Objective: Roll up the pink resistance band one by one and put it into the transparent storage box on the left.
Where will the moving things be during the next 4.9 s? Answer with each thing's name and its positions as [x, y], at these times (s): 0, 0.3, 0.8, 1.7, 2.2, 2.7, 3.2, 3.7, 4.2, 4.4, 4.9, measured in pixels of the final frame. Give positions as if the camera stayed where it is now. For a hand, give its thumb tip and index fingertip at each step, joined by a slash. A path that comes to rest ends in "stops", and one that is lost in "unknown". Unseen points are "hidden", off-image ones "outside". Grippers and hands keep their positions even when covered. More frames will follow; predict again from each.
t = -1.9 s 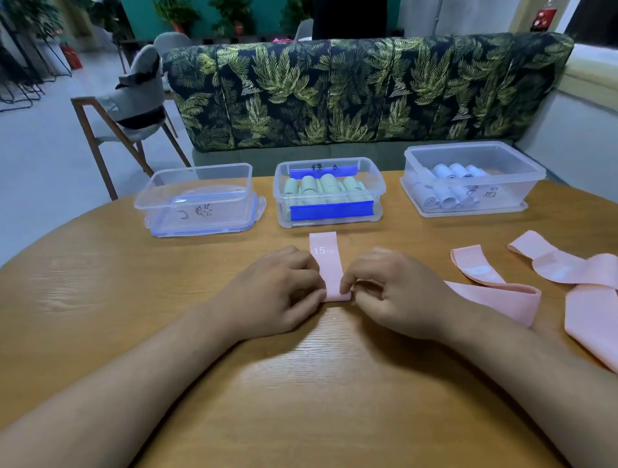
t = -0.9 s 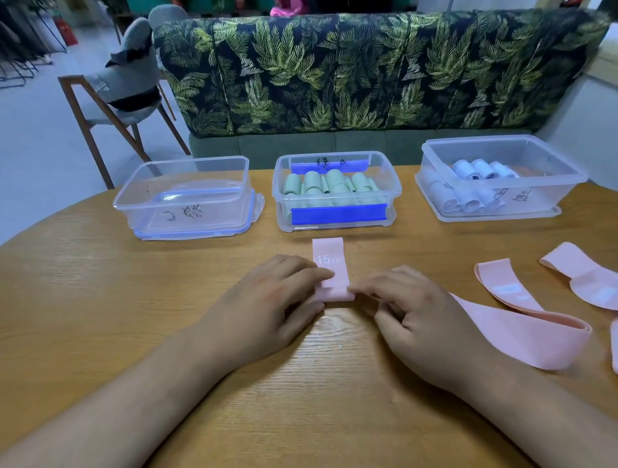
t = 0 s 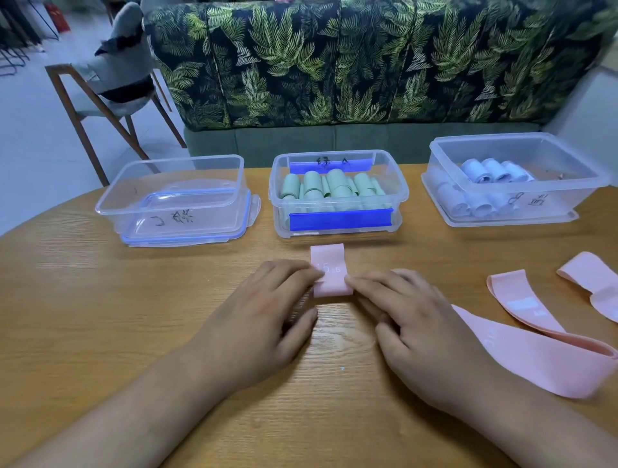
pink resistance band: [330, 273] [331, 270] [329, 259] [335, 260] [337, 253] [333, 263] [315, 239] [158, 165] [141, 198] stops
left hand: [313, 309]/[320, 277] [312, 307]/[327, 287] [313, 280]/[318, 252] [324, 260]/[326, 244] [331, 283]/[327, 229] [332, 284]/[328, 236] [313, 271]/[299, 213] [120, 227]/[114, 193] [105, 219]/[109, 203] stops
right hand: [388, 321]/[345, 281] [379, 315]/[342, 274] [364, 282]/[344, 262] [341, 271]/[341, 255] [350, 254]/[329, 251] [348, 259]/[336, 250] [311, 240]/[317, 229] [155, 165]/[169, 158] [145, 190]/[141, 198] [148, 197]/[145, 202] [142, 202]/[148, 198]

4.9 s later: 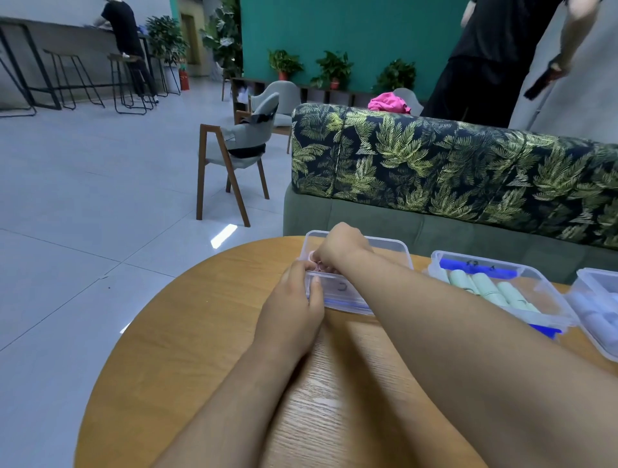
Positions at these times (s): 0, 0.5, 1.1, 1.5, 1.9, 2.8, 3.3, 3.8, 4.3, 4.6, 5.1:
pink resistance band: outside outside outside outside outside [518, 429] outside outside outside outside outside
left hand: [314, 277]/[317, 268] [313, 278]/[313, 259] [489, 396]/[490, 384] outside outside [474, 430]/[470, 416] outside/[512, 446] outside/[528, 450] outside outside outside
right hand: [316, 263]/[320, 261] [331, 251]/[339, 256] [548, 398]/[547, 407] outside outside outside outside outside outside outside outside

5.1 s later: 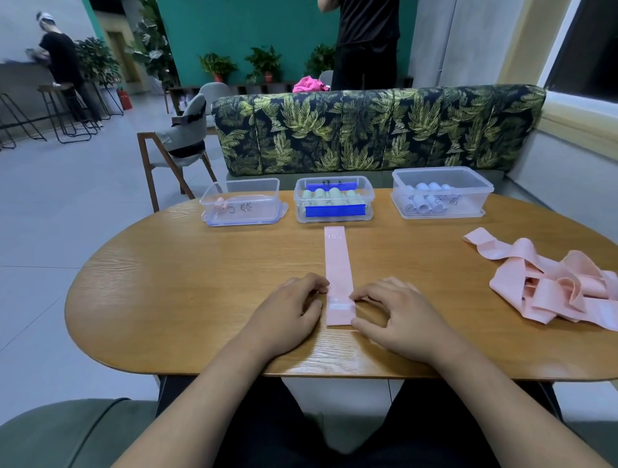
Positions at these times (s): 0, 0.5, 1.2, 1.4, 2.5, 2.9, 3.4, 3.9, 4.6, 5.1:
left hand: [316, 301]/[328, 287] [332, 315]/[337, 298] [339, 319]/[341, 317] [338, 323]/[340, 321] [340, 318]/[343, 316] [343, 316]/[344, 312] [335, 312]/[338, 308] [334, 309]/[338, 301] [328, 305]/[333, 288] [323, 304]/[339, 292]
right hand: [354, 319]/[352, 299] [352, 325]/[349, 315] [355, 317]/[354, 319] [356, 319]/[353, 320] [357, 323]/[348, 319] [361, 317]/[347, 314] [361, 315]/[345, 309] [367, 310]/[350, 303] [367, 312]/[346, 299] [367, 312]/[342, 297]

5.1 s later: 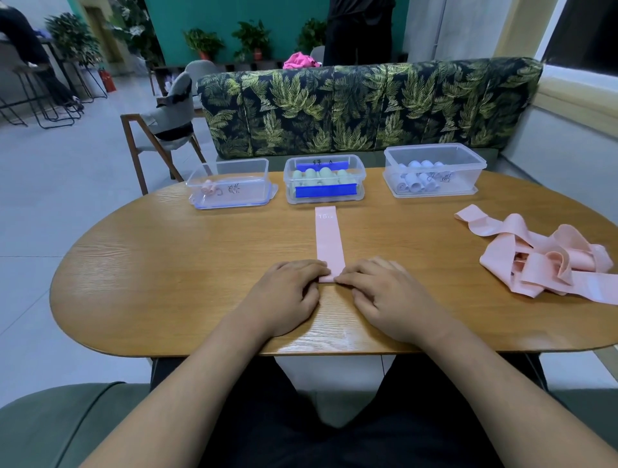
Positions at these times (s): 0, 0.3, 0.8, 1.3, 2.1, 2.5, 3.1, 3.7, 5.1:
pink resistance band: [329, 245] [328, 243] [328, 239] [327, 237] [328, 237] [327, 231] [326, 228] [326, 225] [325, 217]
left hand: [313, 284]/[329, 271] [313, 283]/[327, 269] [311, 282]/[325, 264] [312, 280]/[324, 257] [331, 237]/[332, 219] [328, 233]/[331, 217] [329, 239]/[330, 216] [325, 232]/[330, 217] [321, 240]/[323, 225]
right hand: [356, 290]/[332, 277] [352, 284]/[334, 271] [347, 276]/[337, 259] [356, 274]/[335, 261] [339, 259]/[337, 259] [338, 256]/[335, 256] [343, 252]/[341, 253] [342, 247]/[336, 240] [352, 239]/[335, 231]

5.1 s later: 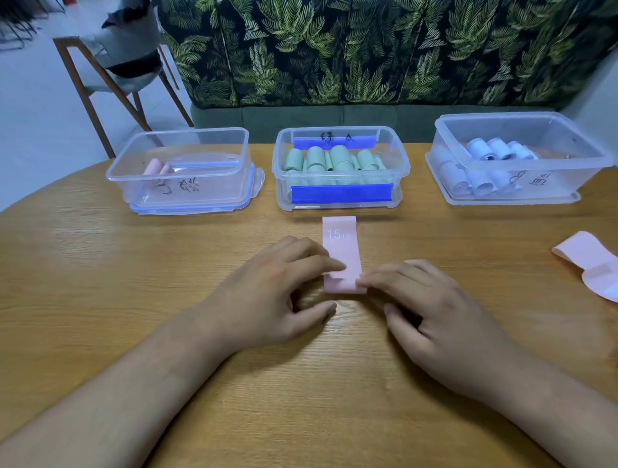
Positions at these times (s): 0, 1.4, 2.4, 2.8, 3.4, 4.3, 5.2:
pink resistance band: [343, 258] [344, 237] [348, 224] [348, 243] [360, 226] [343, 248] [143, 129]
left hand: [334, 302]/[338, 270] [330, 274]/[337, 234] [341, 226]/[339, 217] [338, 244]/[346, 219] [337, 253]/[345, 214] [344, 257]/[345, 230] [141, 179]/[128, 136]
right hand: [390, 306]/[359, 286] [405, 303]/[368, 278] [394, 297]/[369, 269] [352, 251]/[349, 220] [356, 244]/[350, 233] [337, 252]/[345, 244] [160, 134]/[182, 126]

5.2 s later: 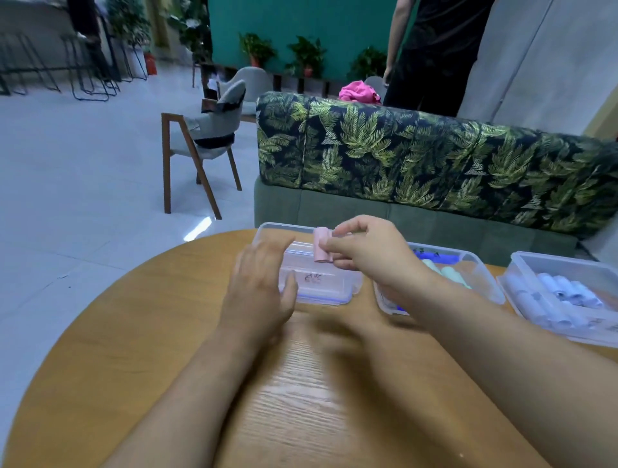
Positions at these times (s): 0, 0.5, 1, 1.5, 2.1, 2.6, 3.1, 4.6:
pink resistance band: [323, 244] [289, 258] [283, 256] [286, 256] stops
pink resistance band: outside outside outside outside outside outside outside [445, 378]
left hand: [290, 273]/[295, 240] [257, 258]/[263, 257] [257, 258]/[261, 255] [277, 259]/[284, 253] [547, 438]/[544, 439] outside outside [451, 458]/[426, 383]
right hand: [324, 245]/[336, 238] [291, 263]/[295, 256] [283, 252]/[294, 251] [323, 246]/[317, 247] outside outside outside [546, 410]/[530, 372]

